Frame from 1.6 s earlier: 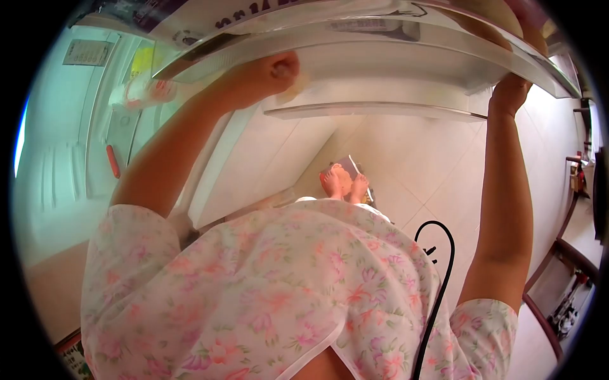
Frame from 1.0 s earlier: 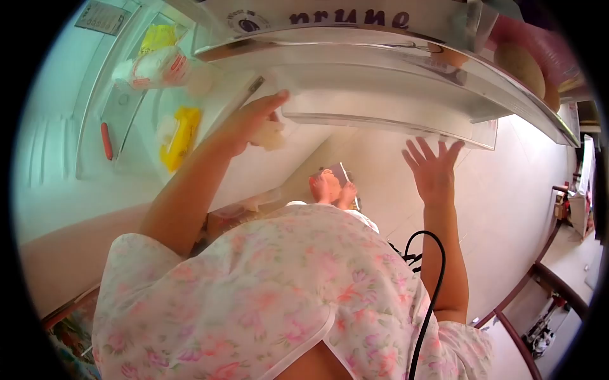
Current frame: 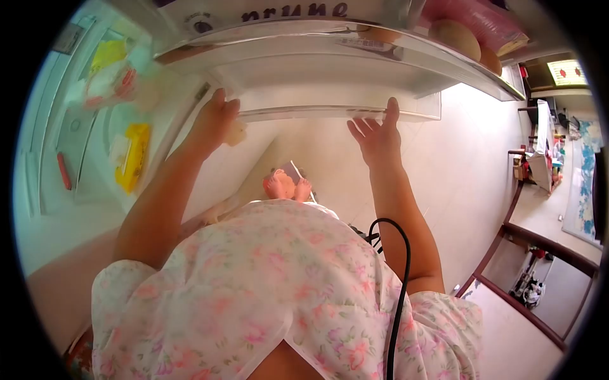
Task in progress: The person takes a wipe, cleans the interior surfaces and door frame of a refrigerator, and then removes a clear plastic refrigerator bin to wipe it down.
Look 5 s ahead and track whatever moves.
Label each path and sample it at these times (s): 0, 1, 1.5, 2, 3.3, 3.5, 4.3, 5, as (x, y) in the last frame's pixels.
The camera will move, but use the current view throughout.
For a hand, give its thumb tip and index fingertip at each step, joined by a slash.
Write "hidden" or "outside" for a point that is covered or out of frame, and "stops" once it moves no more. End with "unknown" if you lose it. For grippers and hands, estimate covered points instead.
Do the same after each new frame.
crumpled white wipe: (235, 132) (222, 136) (237, 126) (238, 89) (260, 96) (283, 81) (295, 93) (264, 92)
white refrigerator door with clear shelves: (333, 57) (331, 59) (331, 59) (337, 37) (346, 43) (355, 52) (338, 60) (349, 52)
left hand: (233, 102)/(228, 104) (222, 114)/(222, 106) (210, 126)/(226, 113) (241, 117)/(230, 104) (254, 135)/(245, 131) (257, 143)/(248, 135) (255, 147)/(246, 153) (257, 141)/(249, 147)
right hand: (393, 98)/(380, 109) (344, 146)/(335, 139) (236, 140)/(242, 123) (245, 85)/(234, 79) (258, 74)/(261, 66) (292, 59)/(287, 55) (315, 76)/(312, 75) (263, 72)/(263, 68)

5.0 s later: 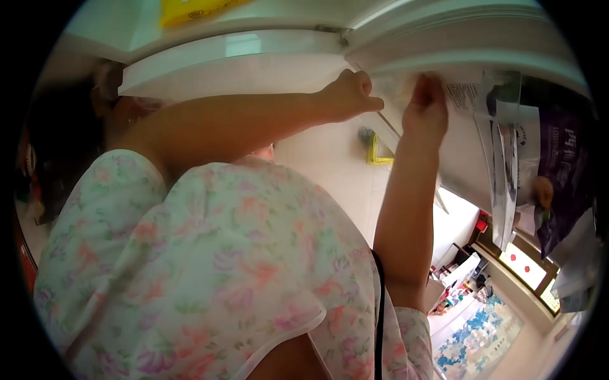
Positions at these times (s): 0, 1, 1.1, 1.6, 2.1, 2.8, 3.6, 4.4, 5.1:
crumpled white wipe: (409, 85) (428, 134) (437, 155) (416, 141) (382, 90) (400, 106) (411, 159) (369, 93) (428, 170)
white refrigerator door with clear shelves: (471, 138) (466, 141) (468, 142) (463, 131) (460, 134) (461, 134) (451, 123) (451, 135) (441, 135)
left hand: (379, 105)/(358, 97) (379, 107)/(357, 99) (379, 110)/(357, 102) (373, 101)/(355, 93) (378, 99)/(359, 93) (381, 102)/(363, 95) (373, 91)/(354, 86) (374, 78)/(353, 86) (398, 99)/(421, 87)
right hand: (431, 81)/(430, 77) (429, 144)/(435, 141) (446, 155)/(445, 151) (417, 145)/(420, 145) (384, 98)/(385, 93) (398, 121)/(399, 126) (418, 152)/(420, 156) (364, 95)/(356, 100) (437, 179)/(437, 171)

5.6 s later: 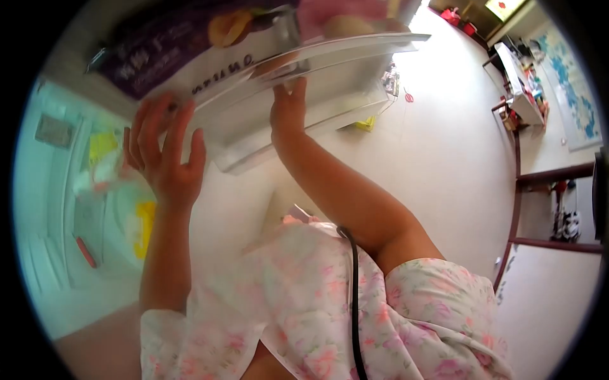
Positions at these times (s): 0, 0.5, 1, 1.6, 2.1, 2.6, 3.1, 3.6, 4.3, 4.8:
crumpled white wipe: (288, 85) hidden hidden hidden hidden (325, 77) hidden hidden hidden hidden
white refrigerator door with clear shelves: (276, 85) (272, 59) (269, 58) (271, 54) (274, 51) (276, 60) (277, 58) (273, 60) (276, 55) (273, 59)
left hand: (192, 127)/(191, 103) (190, 106)/(188, 84) (189, 100)/(193, 90) (193, 94)/(195, 89) (200, 92)/(197, 93) (195, 101)/(197, 103) (196, 100)/(198, 103) (197, 99)/(200, 104) (196, 100)/(201, 100) (195, 97)/(200, 99)
right hand: (280, 80)/(300, 69) (299, 56)/(307, 52) (309, 51)/(314, 57) (315, 48)/(316, 51) (300, 54)/(305, 63) (316, 70)/(317, 69) (312, 60)/(300, 62) (318, 57)/(300, 59) (340, 53)/(326, 54) (331, 56)/(318, 58)

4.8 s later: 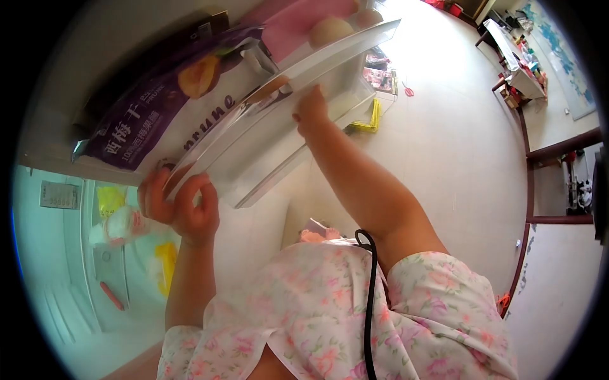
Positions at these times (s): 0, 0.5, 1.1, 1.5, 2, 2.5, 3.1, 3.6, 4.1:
white refrigerator door with clear shelves: (262, 114) (264, 109) (254, 105) (254, 105) (250, 106) (249, 102) (257, 105) stops
left hand: (193, 169)/(198, 174) (191, 170)/(194, 177) (185, 177)/(187, 182) stops
right hand: (324, 79)/(311, 82) (302, 75)/(306, 73) (301, 70)/(318, 71) (298, 73)/(318, 54) (287, 76)/(306, 53) (301, 77)/(315, 60) (299, 87)/(317, 84) (280, 125)/(288, 109) (300, 92)/(295, 93)

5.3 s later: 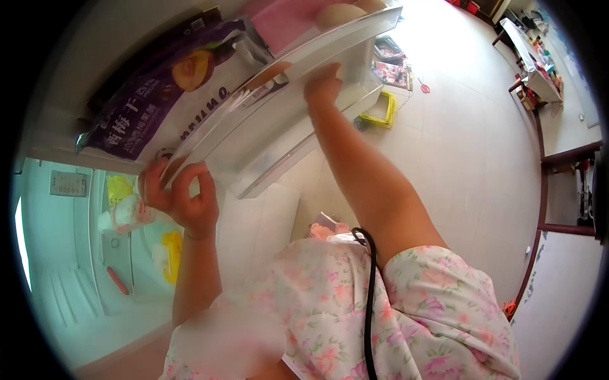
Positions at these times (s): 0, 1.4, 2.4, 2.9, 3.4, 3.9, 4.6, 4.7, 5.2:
crumpled white wipe: (335, 72) hidden (357, 62) (339, 69) (320, 79) (224, 141) (228, 152) (229, 153) (232, 160)
white refrigerator door with clear shelves: (257, 98) (250, 94) (249, 98) (246, 105) (256, 106) (247, 107) (250, 115) (251, 116) (255, 118)
left hand: (193, 161)/(193, 164) (193, 159)/(192, 161) (190, 164)/(188, 168) (195, 158)/(192, 164) (198, 162)/(195, 167) (195, 157)/(192, 162) (204, 161)/(207, 168) stops
right hand: (308, 77)/(336, 61) (233, 81)/(249, 64) (327, 63)/(344, 39) (263, 128)/(266, 125) (315, 63)/(320, 62) (224, 127)/(229, 126) (228, 127)/(230, 116) (226, 129)/(228, 122) (240, 160)/(233, 155)

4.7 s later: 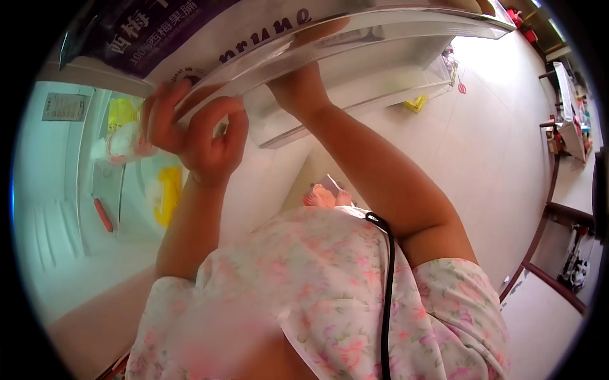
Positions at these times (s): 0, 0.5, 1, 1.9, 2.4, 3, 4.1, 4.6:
crumpled white wipe: (255, 92) (255, 100) (321, 76) (312, 83) (372, 70) (276, 103) (265, 162) (392, 118)
white refrigerator door with clear shelves: (309, 52) (314, 56) (313, 51) (314, 56) (318, 58) (313, 58) (317, 66) (312, 48)
left hand: (230, 94)/(233, 104) (232, 94)/(236, 102) (228, 94)/(237, 95) (226, 101)/(237, 105) (223, 102)/(236, 103) (227, 101)/(239, 103) (222, 111)/(228, 115) (211, 99)/(211, 100)
right hand: (262, 63)/(265, 55) (264, 102)/(258, 95) (331, 77)/(322, 71) (326, 86)/(313, 81) (382, 71)/(380, 69) (286, 99)/(280, 97) (260, 157)/(258, 155) (407, 113)/(407, 108)

